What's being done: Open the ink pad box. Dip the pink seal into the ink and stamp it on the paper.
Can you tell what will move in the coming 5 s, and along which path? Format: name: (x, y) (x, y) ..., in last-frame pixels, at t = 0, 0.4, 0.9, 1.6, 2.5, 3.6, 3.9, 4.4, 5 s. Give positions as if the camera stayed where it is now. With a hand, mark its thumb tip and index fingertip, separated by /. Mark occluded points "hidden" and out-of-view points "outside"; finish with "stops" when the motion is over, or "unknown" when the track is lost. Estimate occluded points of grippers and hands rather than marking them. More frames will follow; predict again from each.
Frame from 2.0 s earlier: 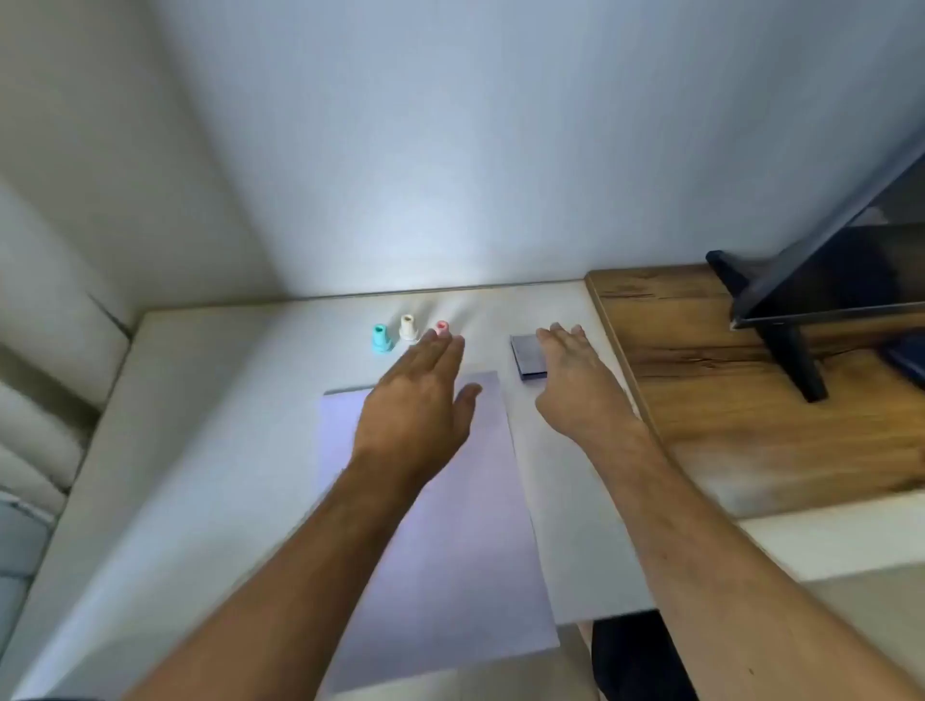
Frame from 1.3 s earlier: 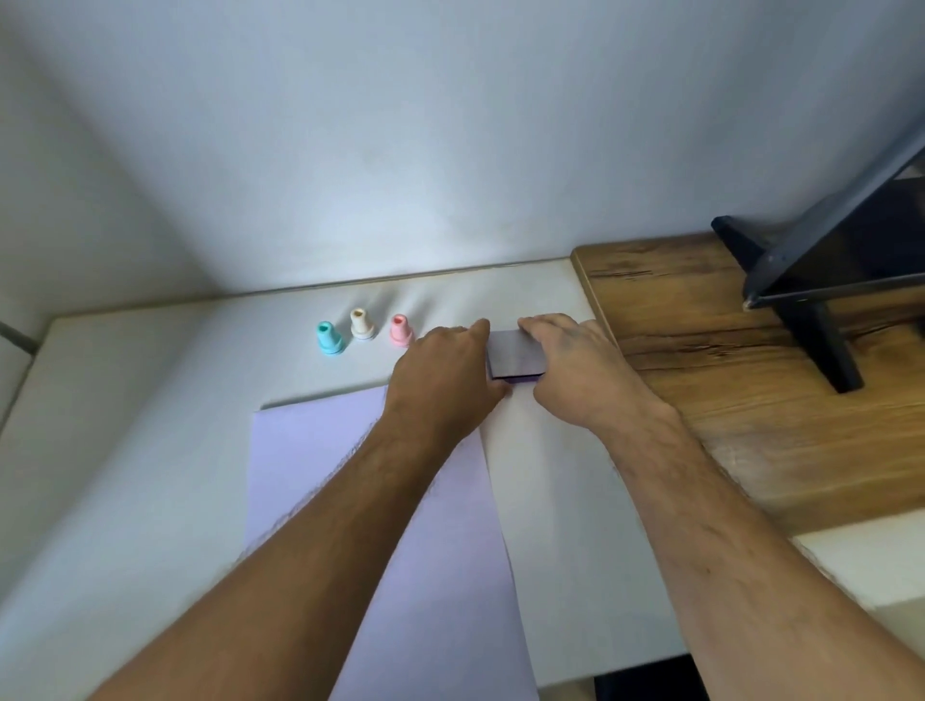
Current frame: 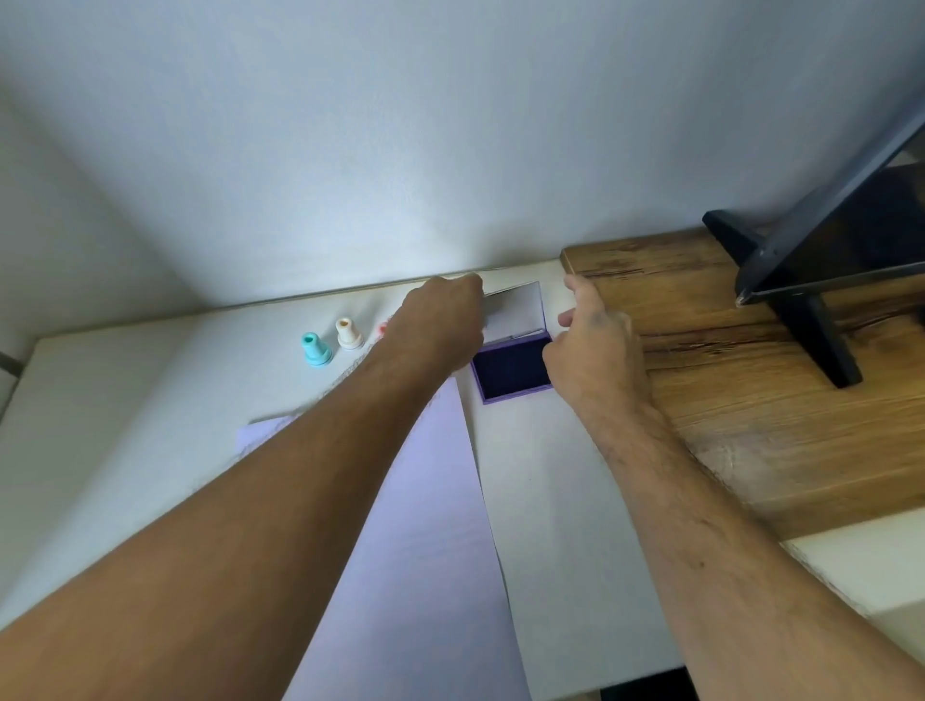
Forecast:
pink seal stamp: (383, 330) (383, 330) (383, 330) (383, 330) (348, 358) (300, 382) (295, 379) (306, 380) (300, 388)
pink seal cap with smiley sticker: hidden hidden hidden hidden (341, 371) (291, 384) (267, 382) (230, 391) (253, 397)
left hand: (466, 315)/(467, 308) (461, 318)/(480, 300) (455, 325)/(480, 310) (326, 401)/(342, 385) (319, 409)/(312, 372) (303, 408)/(294, 360) (289, 396)/(272, 364) (242, 387)/(237, 373) (256, 391)/(252, 378)
right hand: (571, 341)/(573, 272) (573, 342)/(577, 303) (579, 344)/(575, 309) (455, 350)/(438, 306) (347, 356)/(348, 325) (318, 367)/(302, 386) (310, 376)/(305, 375) (322, 375)/(320, 373) (315, 387)/(311, 376)

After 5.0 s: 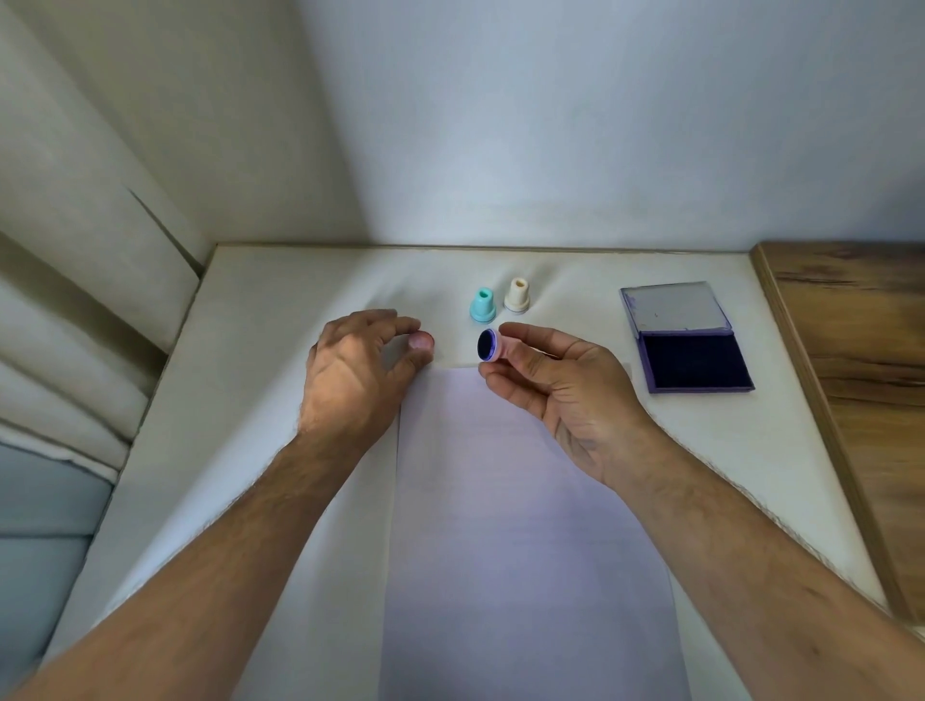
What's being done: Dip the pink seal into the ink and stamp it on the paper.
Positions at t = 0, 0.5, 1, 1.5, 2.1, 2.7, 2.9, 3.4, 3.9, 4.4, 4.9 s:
pink seal stamp: (496, 345) (527, 335) (620, 353) (681, 352) (673, 356) (665, 360) (638, 363) (560, 371) (465, 380) (416, 371) (407, 390)
left hand: (426, 337)/(417, 323) (487, 342)/(482, 314) (567, 376)/(566, 332) (543, 404)/(546, 354) (522, 390)/(522, 340) (508, 376)/(514, 342) (508, 378)/(514, 344) (487, 381)/(494, 340) (434, 418)/(418, 368) (429, 405)/(412, 364) (424, 396)/(408, 368)
right hand: (506, 346)/(497, 334) (533, 343)/(520, 320) (624, 363)/(610, 333) (699, 339)/(688, 323) (671, 350)/(671, 341) (671, 350)/(671, 342) (679, 349)/(678, 346) (681, 343)/(671, 345) (473, 370)/(482, 355) (419, 352)/(422, 335) (410, 363)/(416, 336)

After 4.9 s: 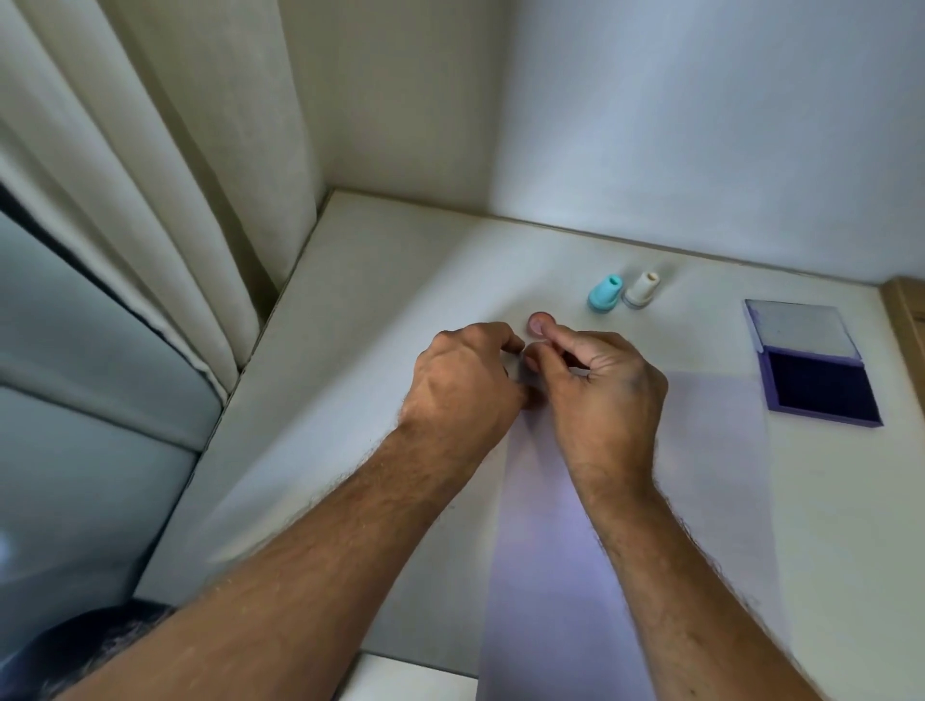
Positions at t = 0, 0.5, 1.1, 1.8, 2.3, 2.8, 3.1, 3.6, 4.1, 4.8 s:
pink seal stamp: (533, 364) hidden hidden hidden (592, 354) (654, 374) (644, 354) (675, 300) (682, 296) (689, 298)
pink seal cap with smiley sticker: (541, 324) (541, 324) (541, 324) (541, 324) (541, 324) (541, 324) (542, 322) (604, 310) (623, 301) (619, 301)
left hand: (541, 373)/(523, 343) (531, 373)/(522, 349) (542, 385)/(523, 355) (545, 396)/(526, 357) (535, 387)/(513, 344) (557, 307)/(536, 272) (558, 314)/(540, 296) (603, 316)/(618, 295) (632, 332)/(625, 273) (607, 319)/(624, 285)
right hand: (538, 337)/(547, 311) (536, 330)/(533, 321) (537, 343)/(530, 336) (537, 353)/(528, 346) (574, 342)/(592, 328) (643, 370)/(648, 355) (633, 354)/(638, 340) (659, 308)/(657, 296) (662, 305)/(661, 294) (648, 310)/(661, 284)

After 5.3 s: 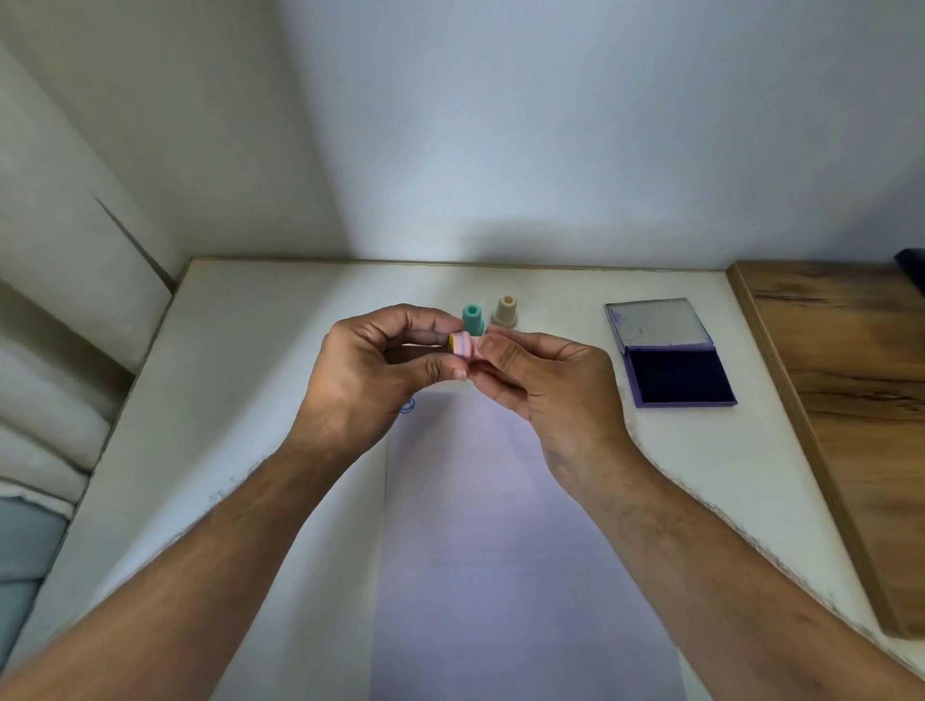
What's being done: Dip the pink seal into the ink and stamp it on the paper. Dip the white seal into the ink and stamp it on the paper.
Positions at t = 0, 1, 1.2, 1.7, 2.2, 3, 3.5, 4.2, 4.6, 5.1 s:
pink seal stamp: (474, 347) (543, 336) stops
white seal stamp: (504, 312) (504, 312) (504, 312) (505, 313) (513, 376) (511, 369) (505, 367) (551, 353) (606, 341) (613, 331)
white seal cap with red-yellow sticker: hidden hidden hidden hidden (495, 374) (491, 369) (488, 365) (532, 350) (572, 331) (573, 327)
left hand: (465, 368)/(460, 329) (433, 353)/(446, 298) (434, 353)/(442, 298) (432, 350)/(440, 296) (489, 391)/(497, 351) (498, 396)/(493, 345) (500, 392)/(494, 337) (533, 371)/(545, 325) (561, 354)/(581, 312) (568, 351)/(577, 306)
right hand: (482, 341)/(478, 334) (548, 328)/(550, 320) (542, 321)/(554, 285) (517, 308)/(499, 281) (514, 375)/(515, 358) (521, 353)/(503, 365) (515, 362)/(498, 364) (561, 360)/(550, 342) (607, 359)/(597, 330) (629, 341)/(624, 317)

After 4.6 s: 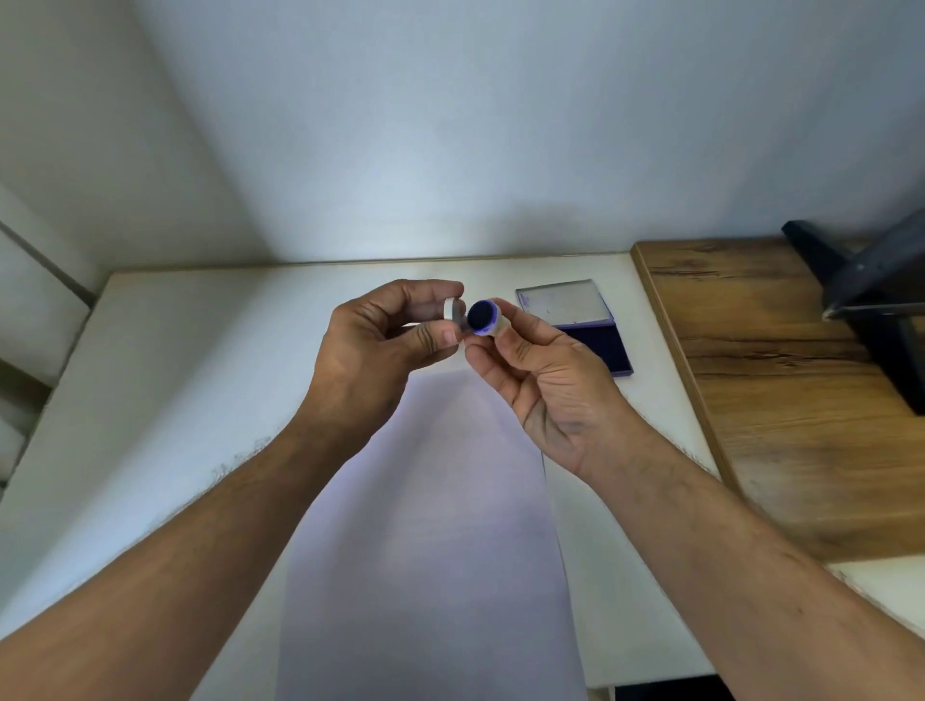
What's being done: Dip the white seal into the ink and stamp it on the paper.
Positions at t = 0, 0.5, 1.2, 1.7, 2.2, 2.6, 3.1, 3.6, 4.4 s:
white seal stamp: (487, 318) (495, 308) hidden hidden hidden (553, 353) (557, 351) (442, 319) (379, 342)
white seal cap with red-yellow sticker: (454, 311) (456, 307) (441, 311) (430, 308) (423, 310) (419, 310) (396, 306) (323, 298) (308, 342)
left hand: (448, 333)/(457, 292) (454, 330)/(457, 287) (454, 331)/(444, 300) (439, 326)/(433, 296) (436, 329)/(429, 297) (432, 329)/(425, 295) (407, 325)/(402, 291) (343, 312)/(331, 288) (321, 341)/(317, 319)
right hand: (490, 335)/(480, 308) (509, 317)/(505, 295) (563, 337)/(561, 348) (569, 340)/(565, 350) (573, 340)/(562, 332) (561, 336)/(561, 323) (561, 334)/(562, 322) (453, 315)/(450, 313) (397, 341)/(389, 341)

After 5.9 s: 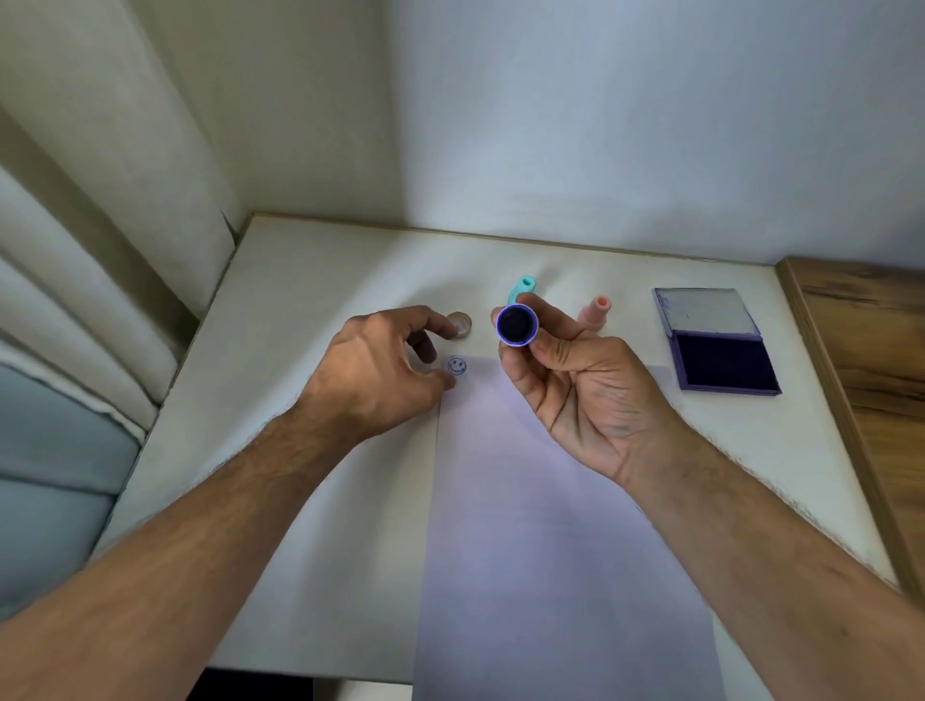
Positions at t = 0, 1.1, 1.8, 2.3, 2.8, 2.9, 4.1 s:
white seal stamp: (517, 325) (490, 363) (484, 366) (482, 373) (481, 372) (480, 372) (486, 366)
left hand: (456, 371)/(457, 334) (464, 391)/(453, 359) (465, 392)/(455, 358) (466, 391)/(460, 359) (467, 393)/(463, 360) stops
right hand: (518, 336)/(557, 318) (484, 363)/(489, 334) (479, 368)/(486, 337) (476, 361)/(486, 340) (474, 362)/(487, 344) (477, 363)/(489, 348) (483, 357)/(493, 335)

